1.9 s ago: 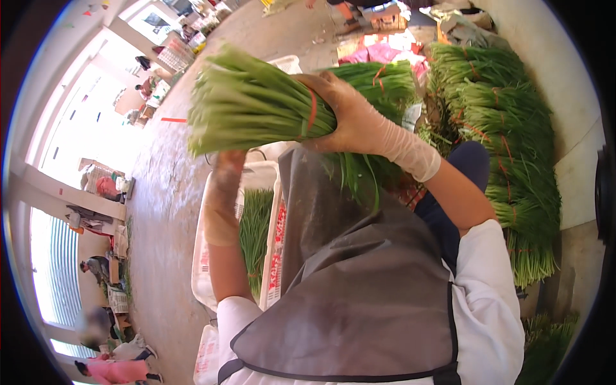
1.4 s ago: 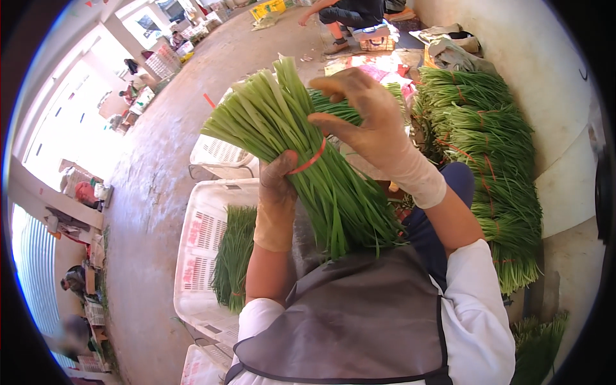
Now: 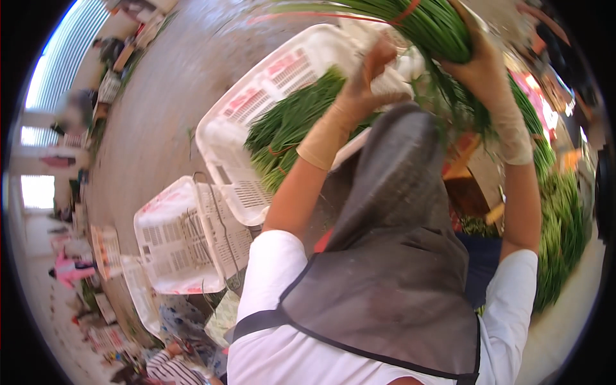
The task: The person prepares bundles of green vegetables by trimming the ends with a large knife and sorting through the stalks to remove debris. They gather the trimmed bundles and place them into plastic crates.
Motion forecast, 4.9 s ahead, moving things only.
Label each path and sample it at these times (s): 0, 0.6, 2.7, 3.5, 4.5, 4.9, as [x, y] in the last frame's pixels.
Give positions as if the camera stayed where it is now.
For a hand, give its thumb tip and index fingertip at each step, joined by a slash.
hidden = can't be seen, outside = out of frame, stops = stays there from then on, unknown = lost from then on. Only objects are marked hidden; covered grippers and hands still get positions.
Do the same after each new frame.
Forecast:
bundle of garlic chives with red tie: [428, 24] [251, 89] [403, 104] stops
bundle of garlic chives with long-tailed red tie: [534, 135] [534, 135] [524, 116] [560, 197] [497, 169] [507, 177]
left hand: [392, 86]/[379, 50] [283, 144]/[279, 147] [471, 133]/[469, 132] [496, 142]/[487, 132] [422, 143]/[419, 137] [430, 154]/[428, 146]
right hand: [437, 58]/[448, 1] [304, 98]/[273, 85] [525, 140]/[526, 134] [526, 183]/[525, 165] [467, 208]/[473, 202] [484, 178]/[478, 179]

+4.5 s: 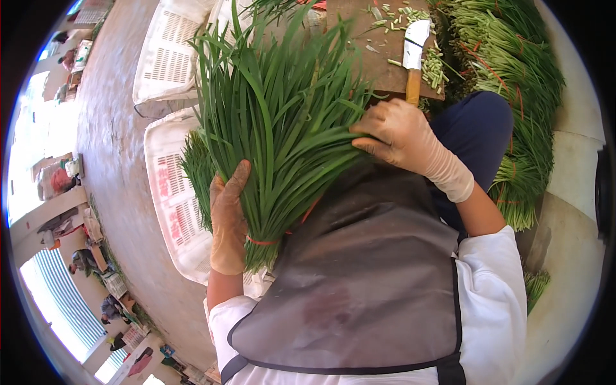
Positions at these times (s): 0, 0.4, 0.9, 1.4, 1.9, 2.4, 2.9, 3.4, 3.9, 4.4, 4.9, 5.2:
bundle of garlic chives with long-tailed red tie: [274, 144] [286, 141] [282, 138] [273, 149] [270, 149] [268, 150] [284, 154] [255, 158] [265, 159] [267, 158] [300, 148] [265, 151]
left hand: [245, 161]/[246, 151] [259, 162]/[258, 150] [261, 155]/[263, 146] [263, 149]/[265, 140] [258, 156]/[259, 146] [261, 156]/[263, 145] [281, 160]/[235, 110] [230, 132]/[229, 120] [255, 134]/[255, 120] [258, 138]/[257, 120] [287, 153]/[250, 99] [246, 127]/[213, 94]
right hand: [358, 144]/[359, 130] [329, 111]/[339, 105] [321, 121]/[327, 110] [283, 116]/[293, 136] [371, 50]/[371, 40] [304, 148]/[304, 138] [339, 60]/[346, 28] [372, 114]/[359, 105] [257, 92]/[245, 86] [265, 86]/[265, 84] [325, 106]/[332, 77] [295, 132]/[263, 101]

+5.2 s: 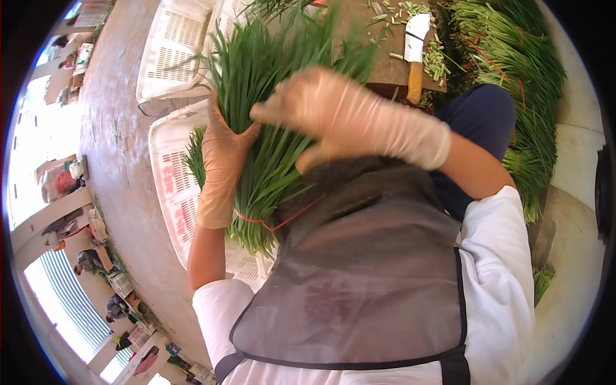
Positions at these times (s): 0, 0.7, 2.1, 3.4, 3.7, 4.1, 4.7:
bundle of garlic chives with long-tailed red tie: [269, 144] [273, 139] [257, 148] [249, 90] [246, 87] [232, 75] [221, 71]
left hand: [251, 122]/[217, 90] [245, 132]/[233, 119] [241, 225]/[234, 181] [220, 107]/[260, 86] [210, 103]/[253, 84] [194, 97]/[250, 68] [198, 78]/[234, 43]
right hand: [298, 125]/[267, 95] [346, 79]/[335, 64] [432, 3]/outside [270, 131]/[260, 116] [273, 153]/[267, 139] [315, 119]/[314, 114] [327, 85]/[328, 86]

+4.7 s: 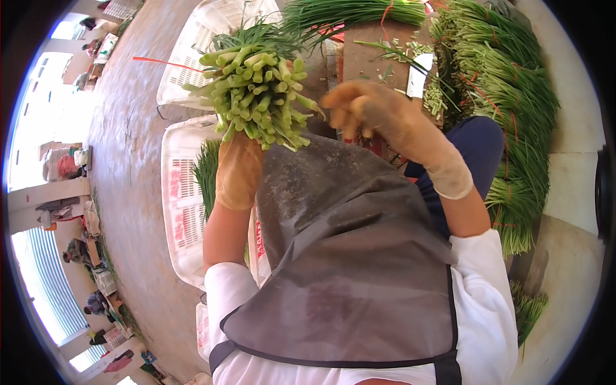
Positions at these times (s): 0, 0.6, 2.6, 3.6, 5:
bundle of garlic chives with long-tailed red tie: [255, 82] [242, 59] [246, 68] [237, 64] [298, 143]
left hand: [236, 83]/[269, 61] [226, 61]/[250, 44] [234, 53]/[246, 46] [237, 122]/[217, 77] [278, 143]/[276, 129]
right hand: [344, 103]/[344, 106] [341, 86]/[345, 57] [390, 61]/[389, 45] [320, 95]/[300, 87] [348, 64]/[350, 51]

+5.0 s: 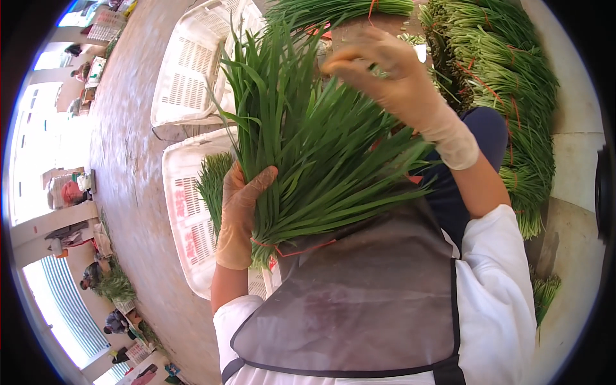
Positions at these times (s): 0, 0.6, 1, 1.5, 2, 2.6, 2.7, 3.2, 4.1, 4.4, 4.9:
bundle of garlic chives with long-tailed red tie: [294, 164] [309, 171] [285, 194] [147, 102] [190, 35] [148, 128] [137, 128] [125, 183] [168, 140] [207, 151] [186, 151]
left hand: [273, 167]/[270, 151] [284, 231]/[236, 163] [247, 237]/[224, 195] [81, 125]/[83, 93] [97, 34]/[89, 17] [82, 154]/[89, 113] [86, 150]/[88, 113] [97, 190]/[105, 138] [133, 174]/[153, 100] [133, 149]/[162, 99] [146, 148]/[135, 126]
right hand: [333, 80]/[335, 64] [399, 48]/[391, 45] [315, 184]/[258, 146] unknown

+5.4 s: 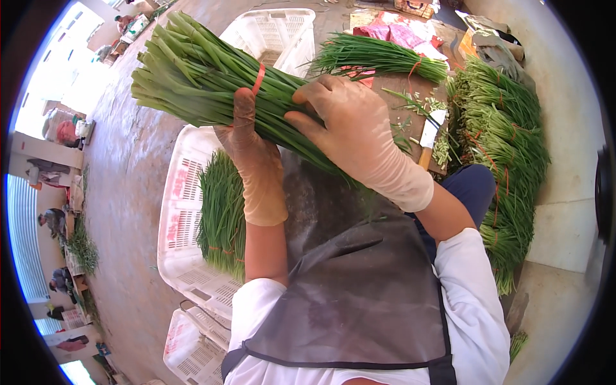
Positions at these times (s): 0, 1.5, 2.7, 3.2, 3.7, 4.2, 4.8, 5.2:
bundle of garlic chives with long-tailed red tie: [274, 104] [324, 126] [322, 134] [326, 138] [315, 132] [300, 131] [299, 139] [317, 189]
left hand: [242, 93]/[232, 74] [317, 113]/[296, 90] [305, 115]/[297, 99] [314, 117]/[302, 99] [303, 113]/[289, 98] [278, 121]/[272, 96] [251, 131]/[263, 106] [276, 231]/[285, 226]
right hand: [298, 115]/[308, 101] [315, 78]/[298, 57] [409, 114]/[406, 92] [386, 113]/[377, 103] [399, 146]/[393, 143] [290, 123]/[284, 97] [374, 117]/[371, 88] [348, 158]/[342, 148]

